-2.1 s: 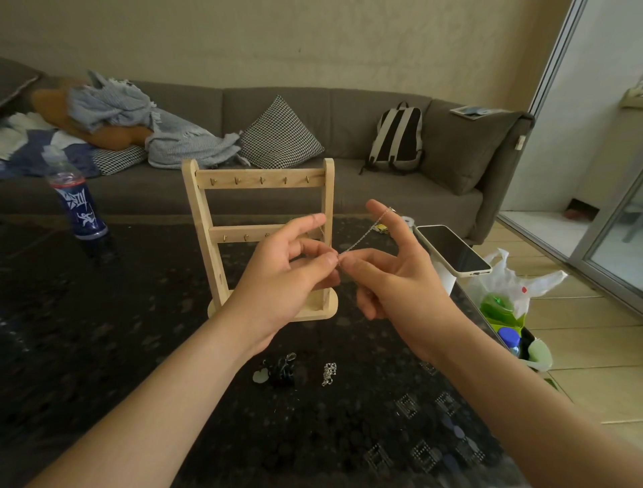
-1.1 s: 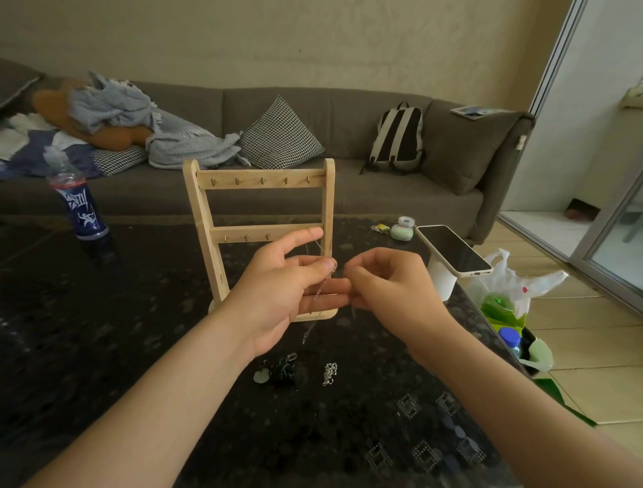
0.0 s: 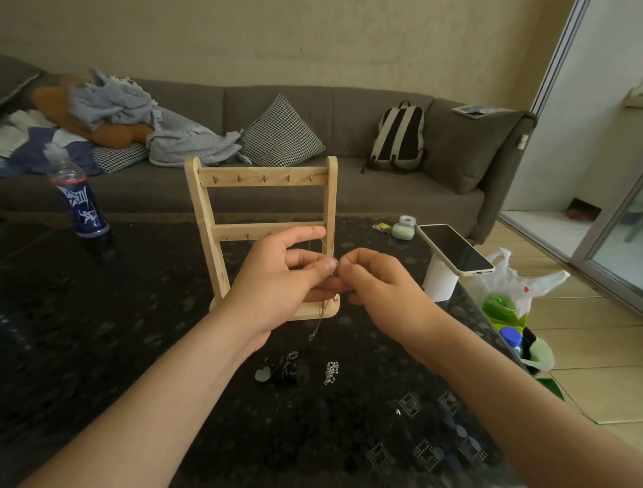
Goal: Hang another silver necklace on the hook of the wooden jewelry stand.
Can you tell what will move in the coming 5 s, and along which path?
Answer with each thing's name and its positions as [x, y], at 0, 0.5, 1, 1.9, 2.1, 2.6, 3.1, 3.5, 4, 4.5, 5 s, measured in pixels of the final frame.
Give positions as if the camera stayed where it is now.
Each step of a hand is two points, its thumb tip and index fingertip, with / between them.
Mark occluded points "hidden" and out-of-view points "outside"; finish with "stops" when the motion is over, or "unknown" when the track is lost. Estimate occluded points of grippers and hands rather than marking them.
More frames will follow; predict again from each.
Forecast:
thin silver necklace with pendant: [327, 300] [333, 284] [344, 272] [318, 339] [345, 299] [316, 311] [316, 308] [319, 292] [318, 296] [325, 288] [320, 325]
left hand: [331, 266]/[325, 224] [332, 270]/[319, 208] [339, 272]/[306, 230] [326, 262]/[332, 288] [332, 261]/[339, 273] [329, 249]/[346, 268] [330, 252]/[342, 258] [325, 248]/[333, 256] [328, 252]/[337, 254] [324, 258]/[329, 262] [327, 263]/[336, 270]
right hand: [343, 263]/[334, 281] [351, 256]/[343, 274] [350, 266]/[351, 274] [351, 259]/[338, 273] [352, 259]/[340, 270] [350, 261]/[344, 281] [349, 257]/[339, 271] [346, 268]/[346, 261] [324, 272]/[325, 271] [336, 278]/[329, 281] [330, 284]/[341, 295]

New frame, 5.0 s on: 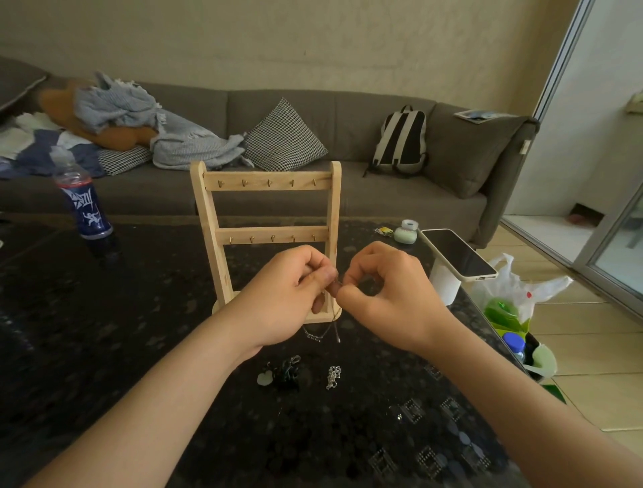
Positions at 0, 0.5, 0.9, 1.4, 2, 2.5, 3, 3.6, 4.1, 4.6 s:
thin silver necklace with pendant: [323, 330] [321, 338] [311, 346] [310, 342] [311, 352] [314, 341] [334, 268] [336, 343] [338, 352] [357, 308]
left hand: [330, 268]/[339, 275] [336, 275]/[339, 280] [326, 267]/[338, 274] [325, 262]/[338, 268] [330, 267]/[345, 274] [335, 269]/[341, 274] [311, 259]/[313, 261] [265, 255]/[268, 257] [319, 296]/[333, 277] [353, 319]/[354, 325]
right hand: [333, 288]/[344, 300] [344, 286]/[358, 296] [338, 275]/[339, 275] [340, 276]/[347, 270] [334, 273]/[340, 278] [345, 269]/[345, 285] [362, 261]/[358, 278] [399, 263]/[384, 268] [379, 259]/[363, 264] [395, 247]/[376, 251]

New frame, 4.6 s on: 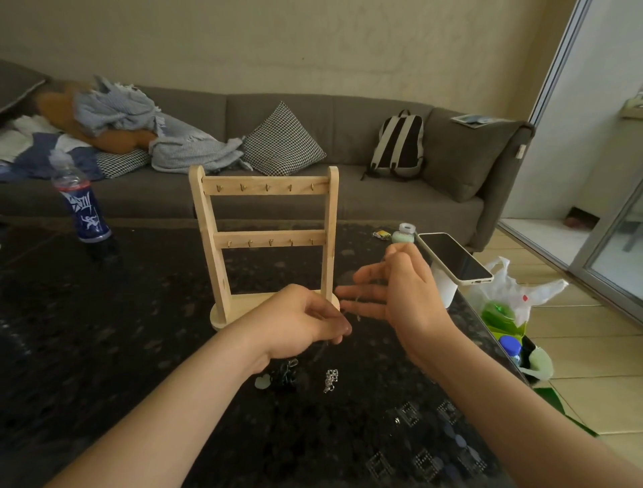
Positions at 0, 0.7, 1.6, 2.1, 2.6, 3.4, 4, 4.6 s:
thin silver necklace with pendant: [354, 312] [332, 333] [349, 311] [350, 302] [340, 339] [326, 309] [297, 292] [269, 344]
left hand: [350, 322]/[351, 329] [332, 298]/[341, 320] [289, 300]/[293, 304] [277, 312]/[269, 303] [304, 273]/[307, 282] [306, 315]/[296, 315] [281, 307]/[274, 299] [310, 258]/[318, 266]
right hand: [391, 252]/[373, 255] [391, 271]/[374, 269] [386, 303]/[366, 310] [404, 296]/[388, 289] [376, 339]/[370, 351] [332, 294]/[329, 300] [313, 281]/[307, 275] [328, 267]/[320, 260]

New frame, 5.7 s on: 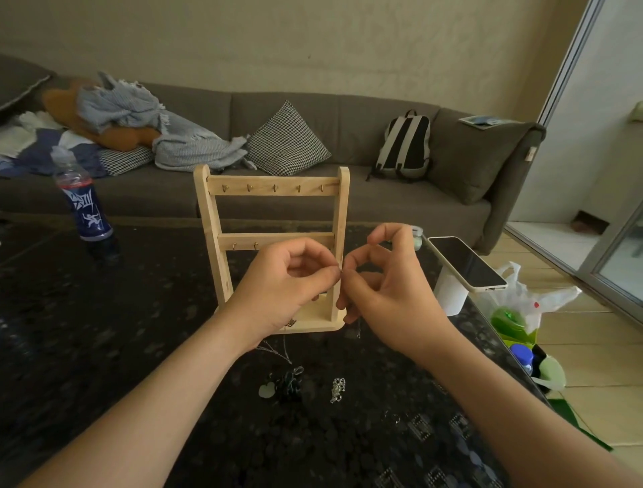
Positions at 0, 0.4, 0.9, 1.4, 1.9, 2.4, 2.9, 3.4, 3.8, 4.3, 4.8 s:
thin silver necklace with pendant: [284, 352] [280, 353] [306, 350] [314, 351] [315, 356] [305, 354] [354, 325] [294, 353] [313, 352] [335, 360] [331, 367]
left hand: [336, 271]/[337, 267] [338, 274]/[345, 271] [337, 273]/[345, 292] [337, 275]/[347, 277] [341, 278]/[348, 281] [347, 283]/[351, 286] [349, 281]/[348, 276] [343, 273]/[347, 272] [341, 277]/[345, 276] [339, 280]/[342, 286] [343, 280]/[344, 298]
right hand: [346, 274]/[369, 246] [352, 272]/[355, 258] [349, 280]/[353, 269] [350, 278]/[357, 257] [342, 282]/[357, 261] [346, 287]/[360, 268] [352, 282]/[365, 275] [357, 272]/[378, 247] [351, 281]/[371, 252] [344, 285]/[355, 267] [343, 293]/[347, 273]

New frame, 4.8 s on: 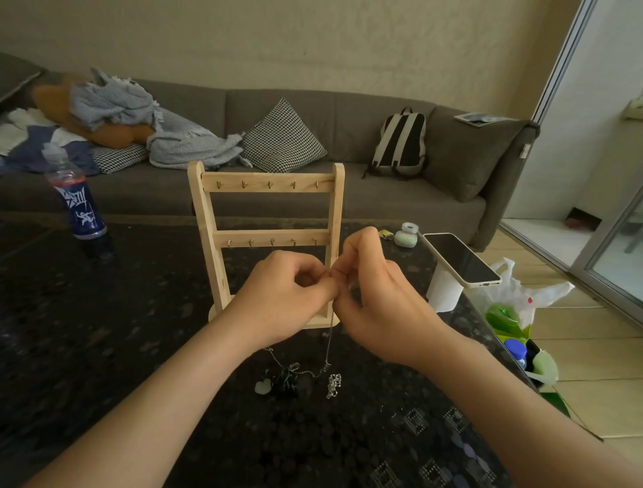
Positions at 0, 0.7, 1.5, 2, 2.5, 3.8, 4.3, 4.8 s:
thin silver necklace with pendant: [327, 362] [331, 359] [313, 363] [323, 367] [328, 350] [353, 351] [341, 364] [315, 371]
left hand: [338, 276]/[339, 294] [339, 280]/[345, 279] [343, 283]/[343, 288] [339, 274]/[342, 278] [341, 281]/[337, 282] [342, 280]/[352, 276] [351, 282]/[354, 280] [350, 291]/[350, 286]
right hand: [338, 289]/[342, 269] [348, 272]/[367, 257] [347, 281]/[347, 265] [347, 277]/[363, 259] [348, 274]/[363, 257] [350, 283]/[367, 251] [351, 282]/[374, 243] [348, 287]/[370, 253]

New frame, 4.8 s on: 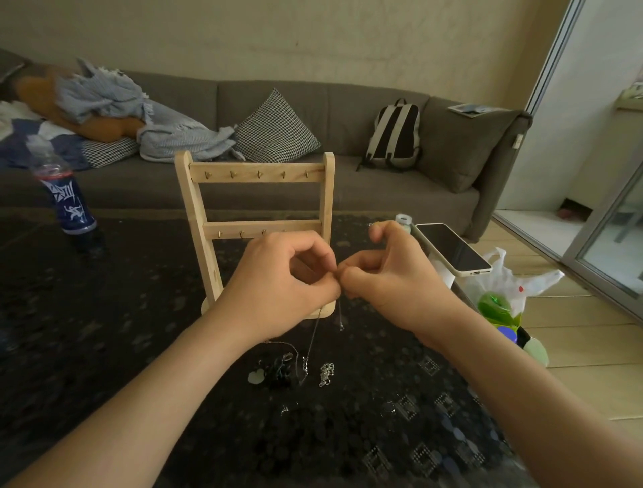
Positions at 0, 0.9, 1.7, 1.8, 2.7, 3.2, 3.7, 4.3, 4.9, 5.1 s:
thin silver necklace with pendant: [306, 359] [325, 343] [327, 352] [322, 347] [292, 347] [306, 375] [325, 409] [348, 398] [328, 404] [343, 411]
left hand: [341, 280]/[340, 274] [335, 265]/[343, 264] [327, 266]/[339, 271] [326, 268]/[337, 267] [333, 267]/[340, 259] [329, 262]/[339, 280] [343, 297]/[358, 298] [345, 306]/[362, 303] [349, 317]/[360, 312] [349, 322]/[361, 319]
right hand: [339, 276]/[360, 242] [339, 275]/[336, 277] [353, 266]/[345, 263] [357, 266]/[348, 265] [337, 263]/[338, 272] [324, 263]/[328, 284] [363, 271]/[353, 266] [361, 306]/[378, 282] [361, 311]/[385, 284] [360, 316]/[375, 299]

